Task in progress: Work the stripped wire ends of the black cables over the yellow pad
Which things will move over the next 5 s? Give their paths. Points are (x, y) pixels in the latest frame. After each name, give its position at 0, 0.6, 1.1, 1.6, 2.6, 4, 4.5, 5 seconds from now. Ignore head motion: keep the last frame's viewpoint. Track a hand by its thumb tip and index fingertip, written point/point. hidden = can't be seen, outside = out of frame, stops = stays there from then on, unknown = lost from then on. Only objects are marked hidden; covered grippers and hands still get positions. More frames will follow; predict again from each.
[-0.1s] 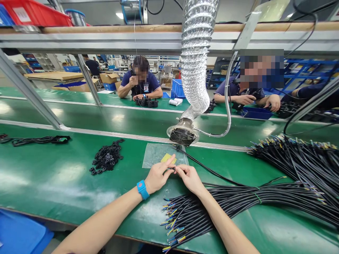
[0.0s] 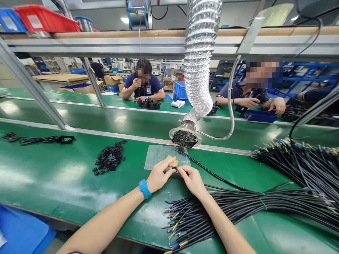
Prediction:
black cable with stripped ends: (236, 191) (234, 190) (233, 188) (245, 190) (246, 191) (227, 185) stops
small black plastic clip: (175, 169) (176, 168) (174, 167) (175, 169) (189, 157) hidden hidden hidden
small black plastic clip: hidden hidden hidden hidden (126, 142) hidden hidden (168, 162)
left hand: (175, 169)/(178, 160) (174, 169)/(178, 166) (175, 169)/(176, 165) (175, 169)/(175, 156) (131, 147)/(130, 149) (144, 148)/(147, 146) (148, 149)/(151, 147) (170, 160)/(171, 158)
right hand: (177, 167)/(177, 175) (177, 167)/(177, 176) (177, 168)/(174, 172) (177, 168)/(175, 175) (188, 169)/(189, 166) (182, 165)/(178, 167) (179, 168)/(179, 173) (181, 166)/(178, 168)

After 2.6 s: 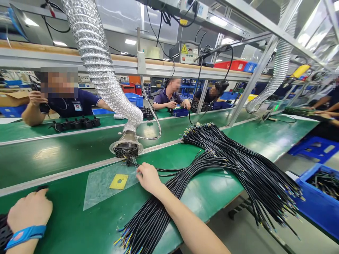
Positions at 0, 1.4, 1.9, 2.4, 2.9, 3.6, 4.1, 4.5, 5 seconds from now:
black cable with stripped ends: (175, 173) (164, 176) stops
small black plastic clip: (42, 188) hidden hidden (114, 183) (121, 186) (123, 190) (122, 187) (124, 191) (124, 188)
left hand: (54, 191)/(54, 195) (79, 182)/(84, 177) (85, 180)/(90, 176) (111, 182)/(116, 177) (119, 187)/(121, 178) (119, 192)/(125, 179) (119, 186)/(122, 187) (124, 192)/(125, 191) (121, 190)/(124, 188)
right hand: (137, 178)/(138, 175) (130, 178)/(127, 182) (129, 183)/(130, 187) (126, 181)/(125, 184) (125, 184)/(124, 188) (123, 188)/(127, 198) (123, 186)/(122, 191) (123, 189)/(126, 197) (123, 189)/(123, 193)

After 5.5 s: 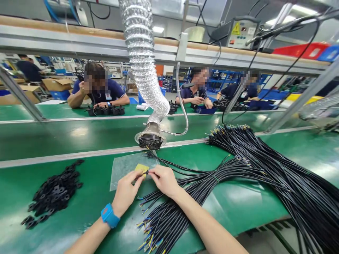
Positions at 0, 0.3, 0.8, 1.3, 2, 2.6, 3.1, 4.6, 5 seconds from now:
black cable with stripped ends: hidden hidden (193, 180) (195, 181) (196, 182) (182, 185) (180, 186) (195, 178) (196, 177)
small black plastic clip: (147, 172) (161, 162) (149, 165) (149, 165) (149, 165) (149, 165) (149, 165) hidden hidden
small black plastic clip: hidden hidden hidden hidden (80, 164) hidden hidden (142, 169) (145, 175)
left hand: (143, 175)/(145, 171) (154, 190)/(151, 191) (151, 187)/(150, 189) (125, 165)/(126, 169) (87, 167)/(85, 170) (87, 167)/(87, 167) (104, 177)/(108, 177) (142, 170)/(143, 165) (144, 176)/(142, 166)
right hand: (150, 171)/(148, 173) (163, 166)/(163, 165) (152, 184)/(151, 188) (150, 171)/(148, 174) (152, 169)/(150, 171) (151, 170)/(151, 171) (147, 172)/(150, 172) (149, 172)/(147, 175) (147, 176)/(148, 179)

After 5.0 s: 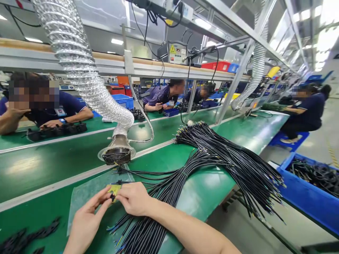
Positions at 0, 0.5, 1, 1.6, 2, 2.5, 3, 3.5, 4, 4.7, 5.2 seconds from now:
black cable with stripped ends: (162, 181) (163, 182) (158, 184) (155, 187) (165, 177) (161, 180) (161, 180) (161, 180) hidden hidden hidden
black cable with stripped ends: hidden hidden hidden hidden hidden (167, 184) (164, 185) (168, 181) (153, 182) (161, 182) (164, 181)
small black plastic clip: (113, 196) (116, 194) (116, 195) (114, 189) (132, 177) (120, 181) (120, 181) hidden hidden hidden hidden
left hand: (111, 198)/(109, 188) (113, 194)/(110, 182) (113, 198)/(114, 182) (107, 196)/(109, 181) (57, 213)/(54, 221) (72, 195)/(75, 196) (79, 195)/(81, 195) (81, 193)/(85, 191) (84, 195)/(88, 191) (103, 196)/(108, 192) (107, 196)/(111, 192)
right hand: (116, 197)/(118, 200) (118, 191)/(116, 196) (118, 192)/(121, 202) (119, 188)/(120, 192) (137, 176)/(136, 173) (132, 227)/(132, 219) (130, 218)/(131, 212) (125, 187)/(121, 188) (123, 189)/(120, 188) (117, 191)/(117, 199) (120, 191)/(118, 199)

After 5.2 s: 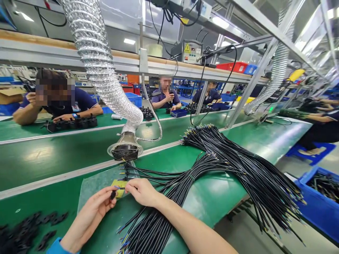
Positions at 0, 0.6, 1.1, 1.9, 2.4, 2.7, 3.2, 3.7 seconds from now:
black cable with stripped ends: (171, 181) (170, 183) (170, 183) (174, 182) (157, 185) (155, 186) (162, 191) (175, 180)
small black plastic clip: (113, 194) (117, 190) (117, 190) (123, 186) (109, 188) (111, 190) (106, 189) (112, 189)
left hand: (114, 190)/(117, 187) (118, 190)/(118, 191) (119, 191)/(116, 194) (116, 184)/(117, 181) (108, 181)/(115, 183) (108, 184)/(117, 179) (108, 186)/(112, 181) (112, 186)/(114, 180)
right hand: (126, 187)/(124, 194) (126, 189)/(124, 197) (125, 191)/(124, 198) (126, 186)/(127, 194) (119, 193)/(125, 195) (119, 193)/(125, 195) (120, 191)/(124, 197) (123, 188)/(125, 195)

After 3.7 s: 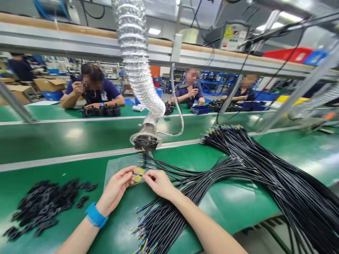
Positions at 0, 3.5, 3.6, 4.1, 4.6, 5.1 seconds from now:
black cable with stripped ends: (195, 179) (153, 171) (170, 178) (193, 178) stops
left hand: (134, 171)/(135, 166) (132, 177)/(138, 171) stops

